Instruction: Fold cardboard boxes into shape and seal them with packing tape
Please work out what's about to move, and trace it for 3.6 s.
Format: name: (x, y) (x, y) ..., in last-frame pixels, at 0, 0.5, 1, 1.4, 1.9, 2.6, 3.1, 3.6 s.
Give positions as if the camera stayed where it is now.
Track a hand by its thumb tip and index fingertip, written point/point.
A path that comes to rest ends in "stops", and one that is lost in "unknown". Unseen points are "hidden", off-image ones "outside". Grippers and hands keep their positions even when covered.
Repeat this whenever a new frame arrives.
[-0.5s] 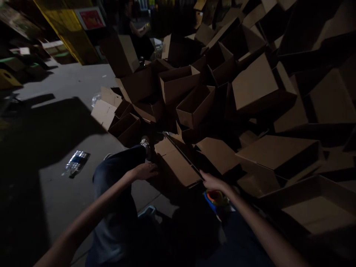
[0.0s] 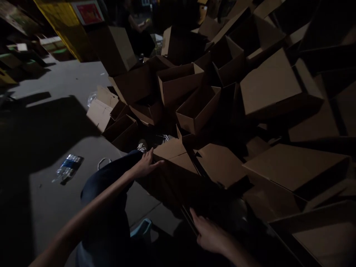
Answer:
small brown cardboard box with flaps: (176, 193) (172, 189) (171, 184) (174, 187) (177, 184) (181, 184) (187, 181) (192, 180)
right hand: (204, 238)/(189, 209) (201, 238)/(180, 200) (196, 222)/(176, 186) (180, 224)/(164, 195) (183, 197)/(170, 172) (183, 187)/(179, 169) (192, 169)/(190, 169) (197, 155)/(195, 154)

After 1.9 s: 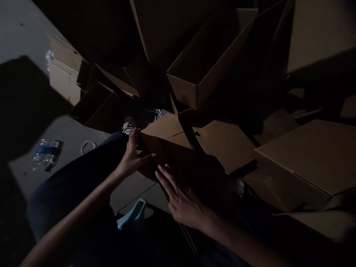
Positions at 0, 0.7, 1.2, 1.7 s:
small brown cardboard box with flaps: (166, 185) (172, 183) (181, 182) (186, 182)
left hand: (155, 154)/(139, 125) (156, 154)/(141, 124) (157, 161)/(146, 128) (166, 176)/(169, 139)
right hand: (175, 199)/(157, 172) (176, 185)/(171, 162) (188, 162)/(185, 160) (196, 145)/(193, 141)

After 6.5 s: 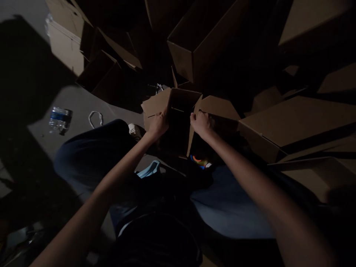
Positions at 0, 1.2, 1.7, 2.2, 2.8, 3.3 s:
small brown cardboard box with flaps: (178, 125) (169, 121) (171, 122) (174, 121) (177, 122) (177, 124)
left hand: (165, 120)/(168, 111) (163, 107)/(159, 99) (164, 105)/(166, 83) (161, 116)/(161, 91) (151, 100)/(146, 98) (151, 107)/(143, 110)
right hand: (192, 114)/(196, 116) (180, 134)/(191, 139) unknown

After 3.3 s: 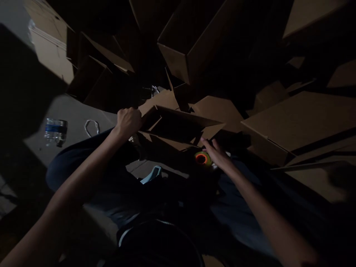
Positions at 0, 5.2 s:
left hand: (146, 116)/(138, 119) (171, 152)/(171, 115)
right hand: (204, 137)/(207, 139) (187, 137)/(188, 131)

